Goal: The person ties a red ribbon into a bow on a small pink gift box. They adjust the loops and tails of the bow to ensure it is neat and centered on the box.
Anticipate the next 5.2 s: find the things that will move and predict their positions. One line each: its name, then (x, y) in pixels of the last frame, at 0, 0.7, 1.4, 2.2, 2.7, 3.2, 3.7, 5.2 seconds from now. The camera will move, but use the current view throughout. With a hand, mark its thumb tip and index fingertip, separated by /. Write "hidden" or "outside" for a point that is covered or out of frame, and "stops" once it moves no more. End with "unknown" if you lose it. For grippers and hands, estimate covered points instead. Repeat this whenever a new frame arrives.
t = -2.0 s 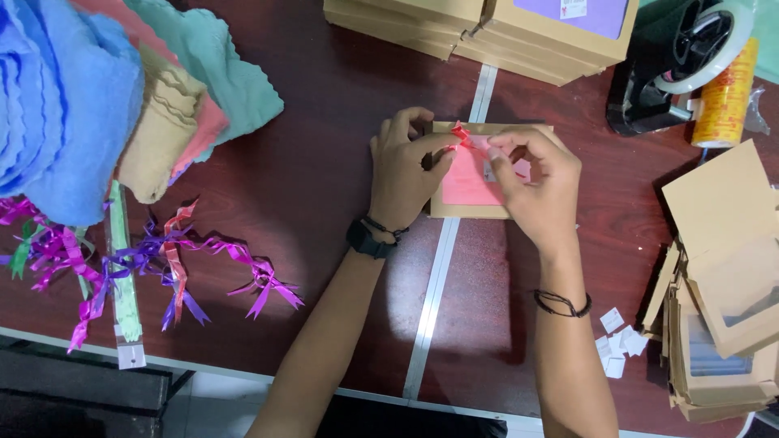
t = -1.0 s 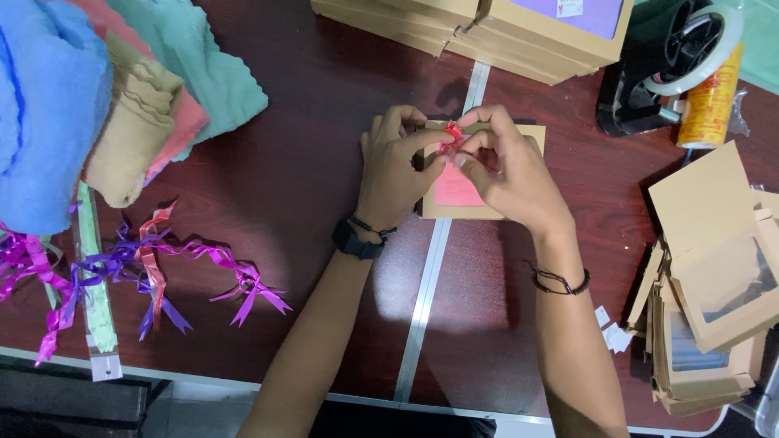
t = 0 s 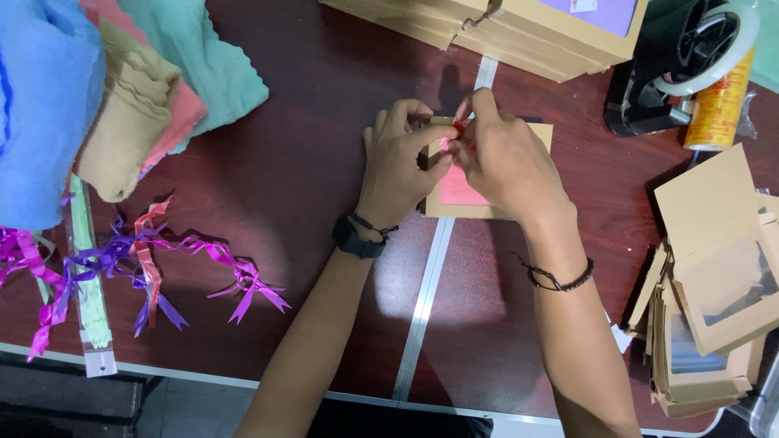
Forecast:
left hand: (450, 161)/(452, 138) (449, 159)/(453, 139) (444, 137)/(450, 130) (446, 142)/(443, 119) (443, 144)/(440, 121) (442, 144)/(442, 120) (443, 144)/(443, 119) (444, 142)/(447, 126)
right hand: (461, 151)/(466, 120) (456, 146)/(478, 118) (460, 156)/(462, 121) (461, 149)/(454, 131) (455, 161)/(448, 138) (474, 138)/(450, 135) (468, 140)/(463, 134) (478, 150)/(480, 146)

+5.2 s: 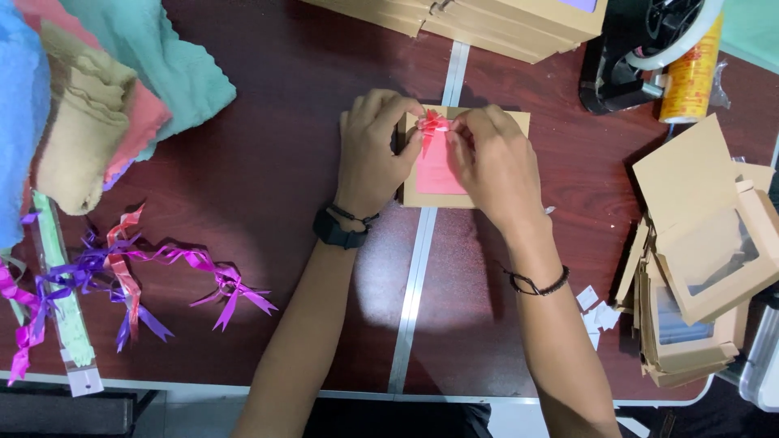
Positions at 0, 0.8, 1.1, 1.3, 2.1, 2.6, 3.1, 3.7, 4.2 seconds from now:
left hand: (420, 132)/(421, 116) (429, 135)/(419, 109) (429, 135)/(433, 106) (431, 136)/(436, 102) (434, 140)/(440, 112) (399, 127)/(431, 108) (389, 130)/(424, 107) (385, 126)/(405, 120) (426, 148)/(444, 137)
right hand: (455, 138)/(457, 134) (464, 139)/(447, 142) (458, 143)/(442, 140) (459, 143)/(452, 137) (449, 159)/(444, 153) (428, 161)/(425, 157) (431, 153)/(431, 152) (423, 114)/(404, 118) (427, 107)/(419, 112)

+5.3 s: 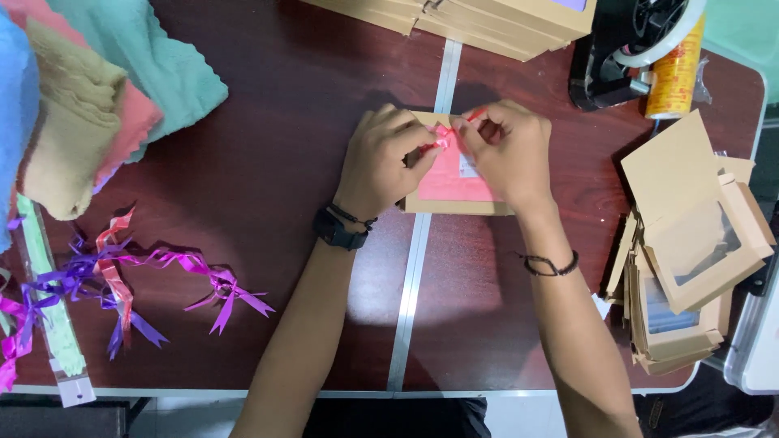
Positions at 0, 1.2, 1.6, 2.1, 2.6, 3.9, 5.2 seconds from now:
red ribbon bow: (442, 136) (438, 135) (438, 136) (434, 137) (419, 162) (421, 145) (421, 147)
left hand: (436, 146)/(432, 143) (430, 129)/(432, 130) (432, 130)/(432, 130) (418, 132)/(434, 128) (388, 129)/(411, 113) (443, 152)/(419, 84) (417, 158)/(420, 116)
right hand: (458, 127)/(461, 124) (454, 167)/(455, 166) (438, 175)/(437, 170) (422, 171)/(426, 173) (404, 156)/(413, 163) (457, 136)/(406, 139) (440, 138)/(438, 138)

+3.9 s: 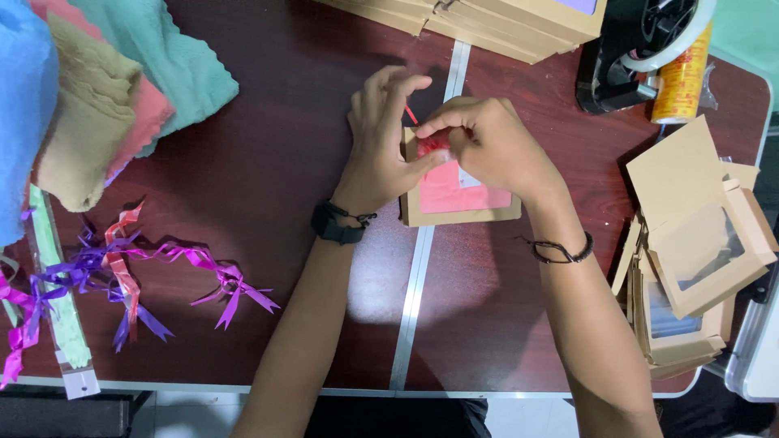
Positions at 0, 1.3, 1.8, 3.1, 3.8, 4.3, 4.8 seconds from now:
left hand: (452, 153)/(429, 84) (425, 158)/(430, 116) (417, 154)/(424, 90) (432, 152)/(430, 145) (431, 149)/(428, 141) (427, 153)/(425, 150) (427, 153)/(428, 139)
right hand: (466, 137)/(415, 139) (448, 139)/(446, 138) (413, 151)/(401, 146) (452, 149)/(451, 142) (452, 164)/(450, 158) (452, 162)/(449, 158) (452, 165)/(449, 165)

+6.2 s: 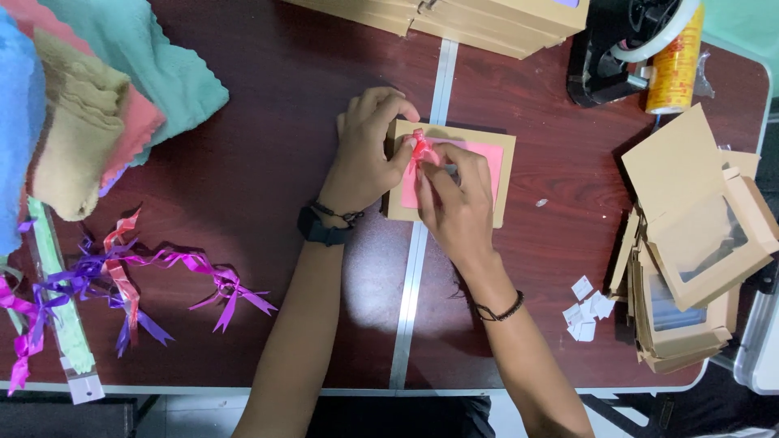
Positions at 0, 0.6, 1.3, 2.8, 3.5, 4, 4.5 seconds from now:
left hand: (411, 144)/(416, 122) (412, 141)/(411, 123) (414, 138)/(411, 122) (405, 169)/(398, 171) (405, 165)/(401, 168) (405, 177)/(404, 169) (397, 171)/(398, 167)
right hand: (423, 169)/(421, 166) (421, 168)/(418, 165) (420, 169)/(419, 167) (420, 179)/(421, 179) (403, 176)/(407, 173) (405, 180)/(405, 171) (417, 152)/(412, 128)

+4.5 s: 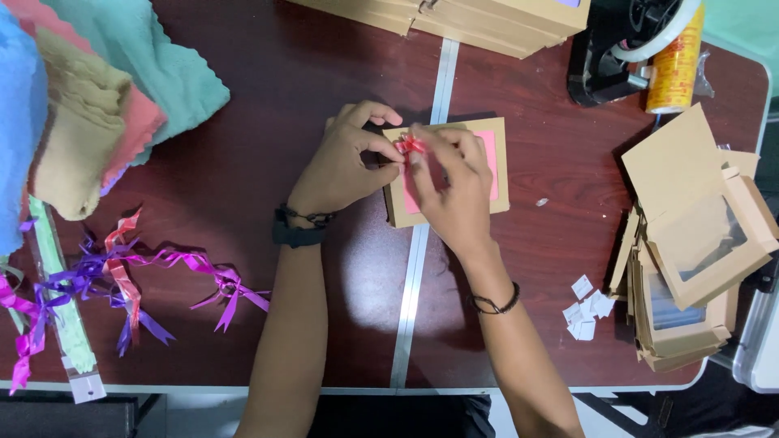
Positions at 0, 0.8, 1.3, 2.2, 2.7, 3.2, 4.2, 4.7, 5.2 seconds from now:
left hand: (398, 171)/(399, 168) (392, 147)/(394, 141) (400, 132)/(407, 129) (398, 126)/(414, 121) (414, 142)/(409, 98) (405, 145)/(408, 101) (406, 150)/(408, 103) (405, 150)/(408, 102) (396, 161)/(405, 150)
right hand: (418, 152)/(413, 129) (415, 156)/(412, 150) (418, 156)/(407, 151) (410, 157)/(399, 138) (416, 160)/(406, 130) (431, 146)/(417, 132) (427, 170)/(431, 159) (415, 176)/(424, 167) (415, 178)/(426, 170)

